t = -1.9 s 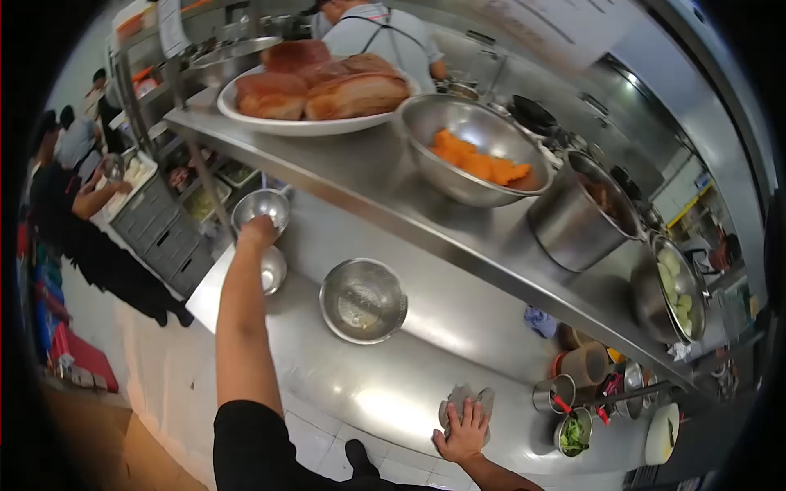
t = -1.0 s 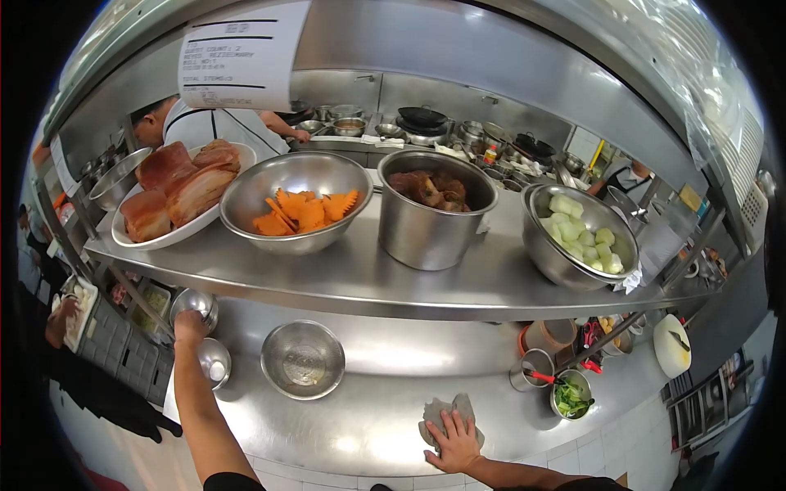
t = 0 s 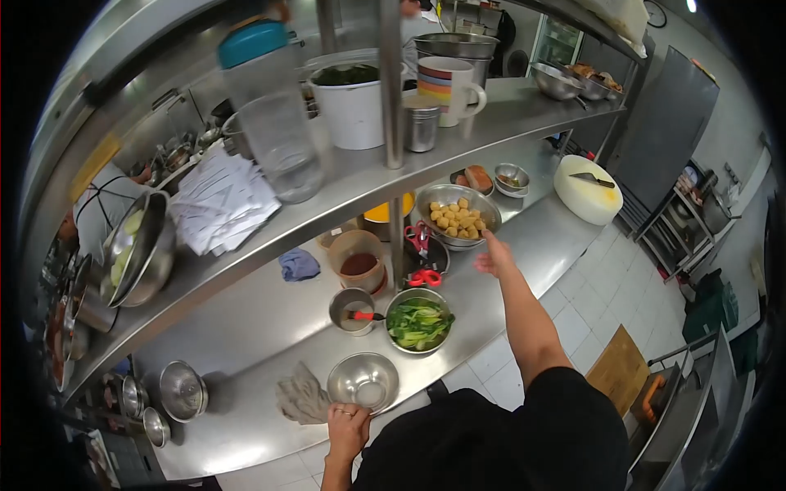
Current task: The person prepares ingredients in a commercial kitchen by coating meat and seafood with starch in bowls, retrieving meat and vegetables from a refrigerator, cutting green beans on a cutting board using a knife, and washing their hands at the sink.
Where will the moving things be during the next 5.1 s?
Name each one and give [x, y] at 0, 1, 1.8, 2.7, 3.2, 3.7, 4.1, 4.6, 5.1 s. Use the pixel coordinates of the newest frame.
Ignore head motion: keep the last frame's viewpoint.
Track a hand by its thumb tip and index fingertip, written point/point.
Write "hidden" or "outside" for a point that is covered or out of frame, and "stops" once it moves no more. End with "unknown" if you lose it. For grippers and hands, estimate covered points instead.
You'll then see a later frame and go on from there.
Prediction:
medium steel bowl: [364, 382] [377, 398] [368, 392] [289, 397] [216, 337] [174, 338] stops
large steel colander: [457, 215] [388, 356] [468, 214] [463, 215] [463, 215] [463, 215] [463, 215] [463, 215] hidden
batch of yellow food balls: [457, 218] [373, 377] [374, 389] [292, 395] [218, 337] [176, 338] stops
small steel bowl of chopped vegetables: [511, 177] [511, 177] [511, 177] [525, 189] [499, 307] [269, 359] [207, 323] stops
left hand: [367, 417]/[367, 413] [334, 398]/[335, 381] [349, 405]/[347, 405] [299, 418]/[300, 417] [218, 358]/[219, 355] [245, 425]/[239, 422] outside outside outside
right hand: [485, 236]/[483, 245] [449, 355]/[453, 355] [503, 236]/[496, 244] [535, 200]/[531, 205] [521, 309]/[519, 317] [282, 367]/[284, 378] [223, 351]/[223, 356] [204, 486]/[200, 483] [135, 422]/[137, 415]

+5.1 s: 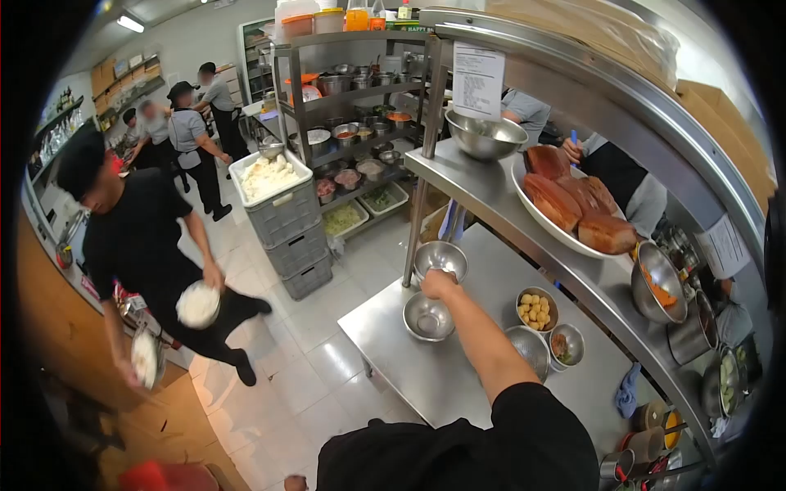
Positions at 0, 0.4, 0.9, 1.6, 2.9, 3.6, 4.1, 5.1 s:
steel mixing bowl: [440, 261] [441, 262] [434, 259] [458, 297] [451, 323] [431, 348] [424, 356] [349, 260]
left hand: [307, 472]/[307, 473] [305, 421]/[303, 426] [292, 327]/[292, 325] [286, 361]/[283, 363] [292, 380]/[288, 378] [315, 366]/[308, 365] [325, 361]/[324, 358] [332, 267]/[331, 285]
right hand: [426, 285]/[432, 284] [429, 281]/[430, 280] [434, 249]/[435, 251] [478, 303]/[473, 295] [480, 325]/[474, 321] [463, 349]/[455, 342] [456, 359]/[447, 350] [335, 249]/[345, 253]

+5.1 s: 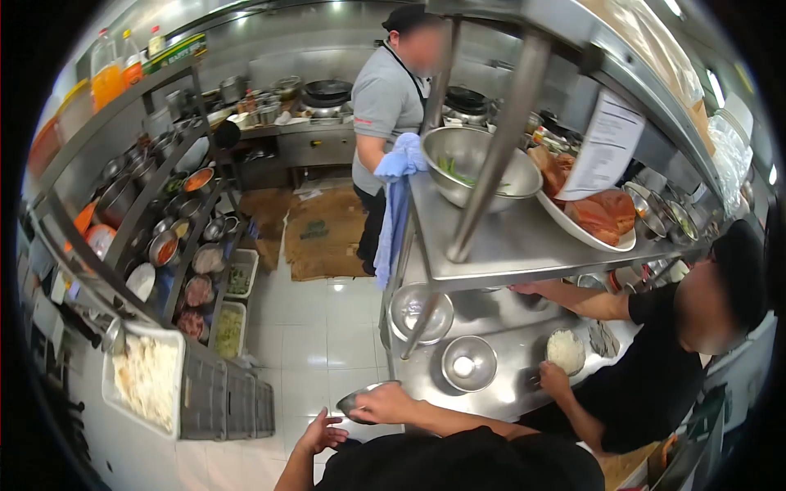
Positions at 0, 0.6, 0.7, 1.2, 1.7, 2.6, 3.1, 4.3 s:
steel mixing bowl: [366, 401] [274, 392] [269, 382] [244, 323] [230, 295] [221, 271] [222, 267] [210, 276]
left hand: [326, 410]/[342, 422] [257, 402]/[265, 407] [255, 395]/[262, 398] [233, 336]/[234, 337] [221, 303]/[220, 309] [219, 279]/[217, 283] [220, 274]/[218, 281] [208, 284]/[204, 293]
right hand: [355, 414]/[364, 404] [283, 380]/[282, 371] [287, 368]/[286, 360] [235, 286]/[234, 280] [206, 263]/[204, 261] [219, 261]/[217, 266] [208, 262]/[209, 263] [197, 268]/[196, 273]

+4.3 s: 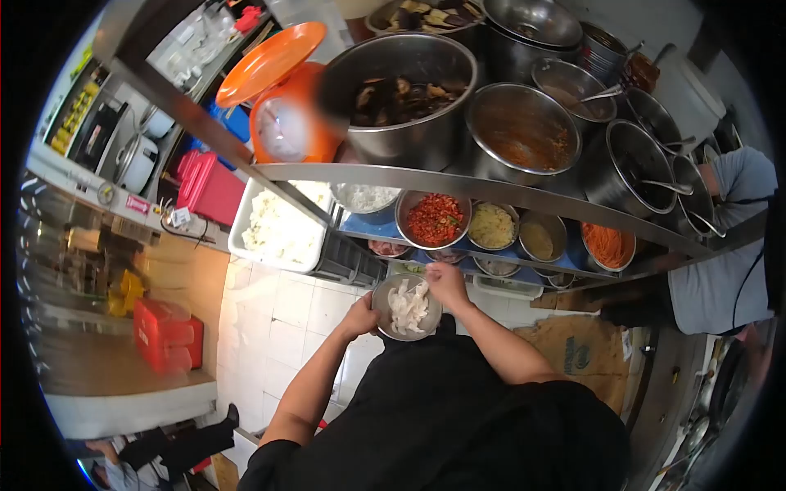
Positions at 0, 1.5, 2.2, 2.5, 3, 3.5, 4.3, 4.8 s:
steel mixing bowl: [407, 307] [238, 58] [244, 135] [360, 306] [333, 267] [339, 257] [351, 280] [355, 272]
pale raw meat pieces: [408, 306] [238, 56] [249, 132] [361, 308] [330, 268] [337, 258] [348, 279] [352, 270]
left hand: [379, 314]/[382, 296] [209, 68]/[231, 87] [200, 207]/[218, 178] [329, 328]/[339, 317] [307, 278]/[319, 266] [314, 258]/[328, 248] [311, 278]/[332, 262] [291, 30]/[286, 8]
right hand: [429, 274]/[428, 267] [520, 331]/[522, 332] [489, 313]/[489, 300] [434, 250]/[428, 240] [352, 197]/[359, 185] [344, 251]/[351, 238] [377, 308]/[380, 319] [355, 305]/[353, 317]

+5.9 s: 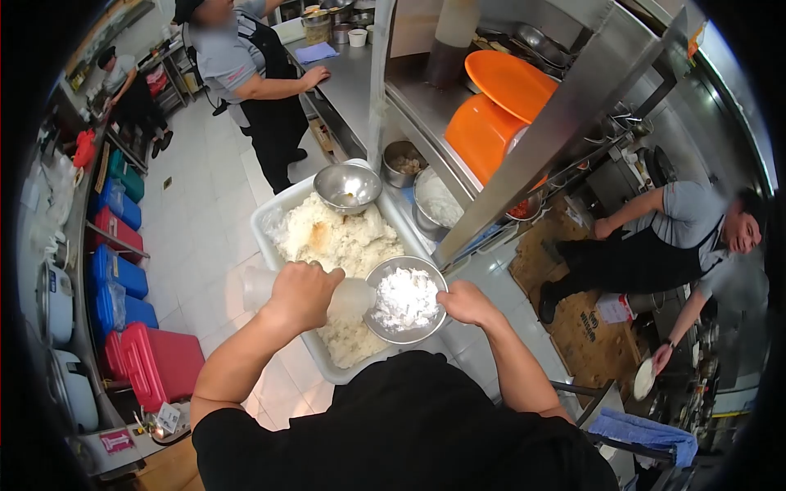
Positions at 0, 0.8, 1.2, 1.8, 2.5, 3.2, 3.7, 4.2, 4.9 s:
steel mixing bowl: [404, 300] [394, 295] [401, 286] [425, 310] [482, 392] [468, 489] outside outside outside
pale raw meat pieces: [405, 300] [397, 294] [400, 286] [424, 310] [481, 393] outside outside outside outside
translucent squeeze bottle: [307, 295] [305, 281] [314, 255] [437, 45] hidden hidden hidden hidden hidden
left hand: [314, 306]/[327, 283] [317, 296]/[327, 274] [312, 285]/[318, 241] [468, 52]/[432, 23] [455, 396]/[470, 374] [455, 484]/[465, 476] outside outside outside
right hand: [442, 297]/[452, 304] [431, 290]/[441, 297] [440, 288]/[447, 298] [465, 323]/[468, 335] [510, 422]/[525, 414] outside/[482, 488] outside outside outside

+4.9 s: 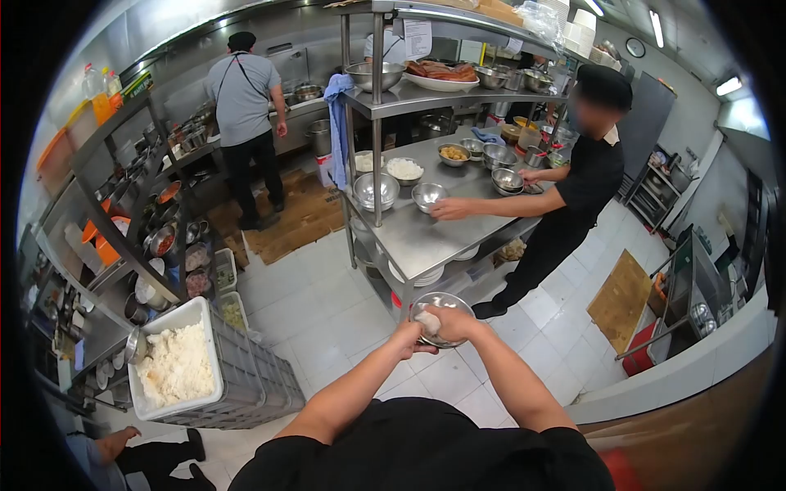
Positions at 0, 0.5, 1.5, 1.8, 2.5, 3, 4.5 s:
steel mixing bowl: [441, 319] [424, 314] [416, 301] [435, 307] [582, 330] [615, 327] [609, 223]
pale raw meat pieces: [430, 323] [421, 317] [413, 305] [427, 309] [578, 333] [614, 326] [605, 222]
left hand: [426, 333]/[426, 319] [406, 326]/[411, 313] [396, 314]/[399, 297] [413, 311]/[422, 301] [572, 327]/[576, 319] [606, 322]/[608, 318] [607, 219]/[600, 220]
right hand: [436, 332]/[426, 310] [424, 312]/[422, 298] [409, 304]/[414, 281] [437, 321]/[424, 292] [582, 339]/[582, 317] [616, 321]/[616, 315] [608, 225]/[603, 219]

